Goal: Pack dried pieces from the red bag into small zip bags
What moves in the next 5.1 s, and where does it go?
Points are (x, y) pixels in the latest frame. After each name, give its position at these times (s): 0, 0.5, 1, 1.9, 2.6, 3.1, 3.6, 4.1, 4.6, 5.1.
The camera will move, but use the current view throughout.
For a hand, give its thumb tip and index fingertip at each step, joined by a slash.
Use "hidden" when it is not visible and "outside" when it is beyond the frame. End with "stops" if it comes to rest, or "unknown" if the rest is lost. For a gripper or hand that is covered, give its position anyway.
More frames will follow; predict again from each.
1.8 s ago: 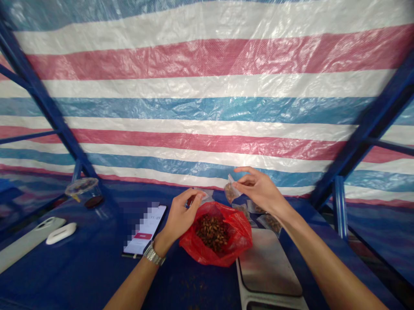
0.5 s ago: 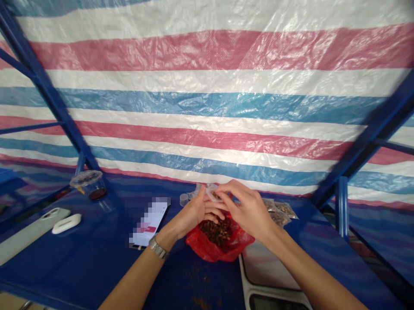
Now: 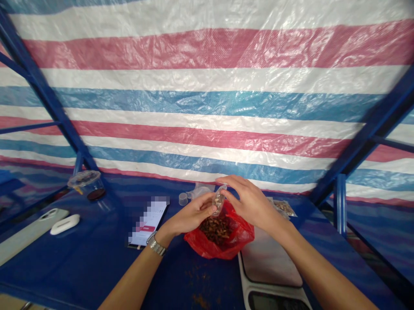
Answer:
small clear zip bag: (219, 199) (216, 202) (228, 186) (249, 191) hidden hidden hidden hidden hidden hidden
small clear zip bag: (279, 217) (279, 217) (279, 217) (279, 217) (225, 199) (217, 201) (215, 200) (214, 195) (216, 197) (217, 204)
left hand: (221, 208)/(227, 197) (225, 216)/(226, 196) (219, 205)/(216, 185) (209, 194)/(213, 195) (220, 198)/(218, 211) (221, 201)/(218, 213) (222, 204)/(211, 213) (206, 184)/(223, 208) (222, 206)/(228, 201) (223, 216)/(224, 203)
right hand: (223, 190)/(213, 183) (221, 193)/(212, 194) (237, 176)/(230, 172) (267, 200)/(259, 188) (228, 206)/(218, 189) (221, 208)/(223, 210) (225, 205)/(226, 208) (226, 198)/(225, 202) (230, 198)/(221, 197) (224, 199)/(218, 196)

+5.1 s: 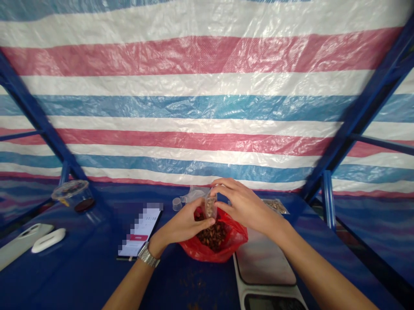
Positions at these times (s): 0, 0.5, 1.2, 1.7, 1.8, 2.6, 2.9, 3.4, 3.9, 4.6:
small clear zip bag: (210, 206) (211, 207) (211, 210) (210, 211) (211, 209) (214, 208) (209, 191) (233, 193) (233, 191) hidden
left hand: (216, 218)/(217, 205) (217, 221)/(221, 210) (218, 228)/(220, 203) (216, 220)/(220, 203) (216, 219)/(219, 204) (212, 208)/(220, 202) (202, 193)/(206, 192) (192, 202)/(193, 195) (195, 205)/(200, 194) (195, 205)/(201, 202)
right hand: (216, 201)/(210, 198) (217, 204)/(207, 200) (219, 201)/(213, 205) (218, 201)/(207, 205) (219, 202)/(208, 208) (222, 195)/(209, 196) (219, 186)/(214, 174) (244, 198)/(233, 191) (241, 191)/(235, 193) (220, 220)/(209, 203)

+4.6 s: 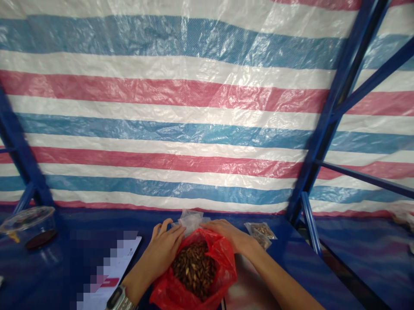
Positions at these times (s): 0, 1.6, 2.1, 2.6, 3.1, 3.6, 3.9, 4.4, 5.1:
red plastic bag of dried pieces: (195, 270) (200, 260) (196, 269) stops
small clear zip bag: (261, 240) (254, 246) (254, 245) (248, 230) (231, 236) (216, 247) (216, 242) (216, 242) (213, 248)
left hand: (181, 234)/(189, 229) (173, 245)/(178, 236) (183, 221)/(185, 208) (192, 254)/(190, 266) (207, 241)/(210, 250) (218, 246)/(214, 261) (215, 242)/(216, 261) (214, 245)/(213, 257) (211, 250)/(202, 257)
right hand: (208, 252)/(197, 231) (248, 229)/(243, 230) (249, 232)/(248, 236) (248, 217)/(248, 225) (238, 222)/(235, 228) (225, 244)/(223, 242) (216, 248)/(218, 251) (217, 248)/(216, 255) (224, 244)/(221, 251)

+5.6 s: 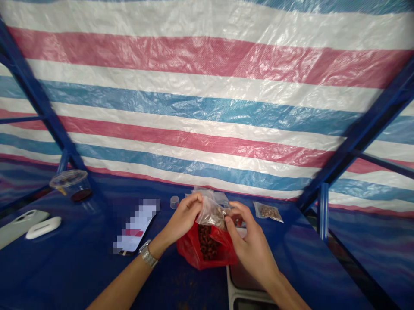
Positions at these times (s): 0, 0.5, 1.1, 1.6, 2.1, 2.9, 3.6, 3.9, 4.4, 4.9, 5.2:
small clear zip bag: (213, 213) (215, 220) (217, 224) (214, 216) (214, 219) (194, 185) (203, 195) hidden hidden hidden hidden
small clear zip bag: (268, 212) (268, 212) (268, 212) (268, 212) (268, 212) (268, 212) (261, 209) (265, 206) (221, 220) (219, 215) (218, 214)
left hand: (205, 202)/(201, 212) (197, 208)/(202, 212) (217, 239)/(224, 218) (212, 228)/(218, 206) (217, 232)/(218, 215) (196, 193)/(195, 182) (195, 198)/(204, 188) (192, 197)/(202, 196) (224, 224)/(223, 228) (223, 218)/(220, 224) (223, 221)/(220, 227)
right hand: (229, 219)/(229, 205) (229, 222)/(222, 214) (226, 229)/(220, 223) (230, 227)/(219, 208) (245, 213)/(238, 202) (255, 201)/(251, 195) (258, 212)/(260, 214) (262, 206)/(261, 210) (228, 228)/(225, 229) (226, 227)/(223, 225) (224, 222)/(224, 230)

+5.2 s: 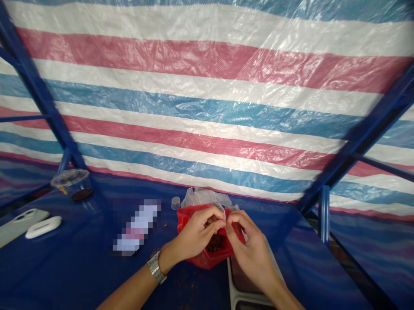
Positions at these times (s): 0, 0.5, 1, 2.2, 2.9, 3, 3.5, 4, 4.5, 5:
small clear zip bag: (222, 214) (228, 221) (219, 211) (215, 208) (214, 215) (215, 220) (215, 212) (205, 208) stops
left hand: (226, 222)/(222, 228) (222, 230)/(217, 235) (217, 211)/(210, 219) (218, 219)/(214, 194) (217, 226)/(221, 198) (218, 231)/(223, 201) (214, 222)/(221, 197) (209, 212)/(213, 190) stops
right hand: (227, 222)/(226, 231) (238, 225)/(232, 229) (237, 219)/(234, 200) (224, 232)/(219, 208) (228, 227)/(220, 218) (230, 226)/(223, 221) (231, 224)/(228, 213) (231, 226)/(220, 215) (231, 225)/(220, 214) (237, 228)/(224, 213)

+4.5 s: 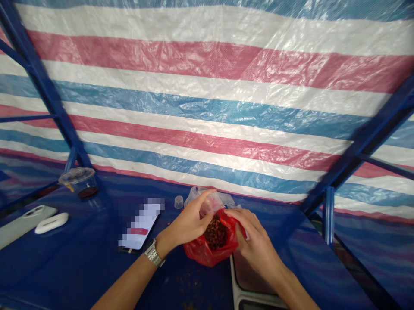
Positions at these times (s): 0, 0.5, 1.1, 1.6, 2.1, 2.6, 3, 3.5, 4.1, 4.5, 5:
small clear zip bag: (210, 206) (208, 205) (208, 204) (209, 205) (215, 212) (211, 213) (212, 216) (212, 219) (209, 209) (218, 222) (248, 195)
left hand: (212, 211)/(217, 190) (211, 209)/(216, 191) (209, 210)/(216, 192) (213, 210)/(217, 194) (215, 217)/(219, 206) (211, 214)/(215, 217) (212, 220)/(216, 220) (205, 221)/(218, 222) (204, 212)/(213, 210) (214, 227)/(225, 213) (167, 213)/(172, 212)
right hand: (234, 224)/(223, 212) (240, 227)/(227, 212) (243, 225)/(230, 209) (238, 230)/(220, 220) (235, 227)/(222, 211) (237, 227)/(224, 216) (229, 227)/(221, 218) (228, 224)/(226, 222) (235, 223)/(226, 219) (226, 229)/(221, 217) (258, 201)/(257, 199)

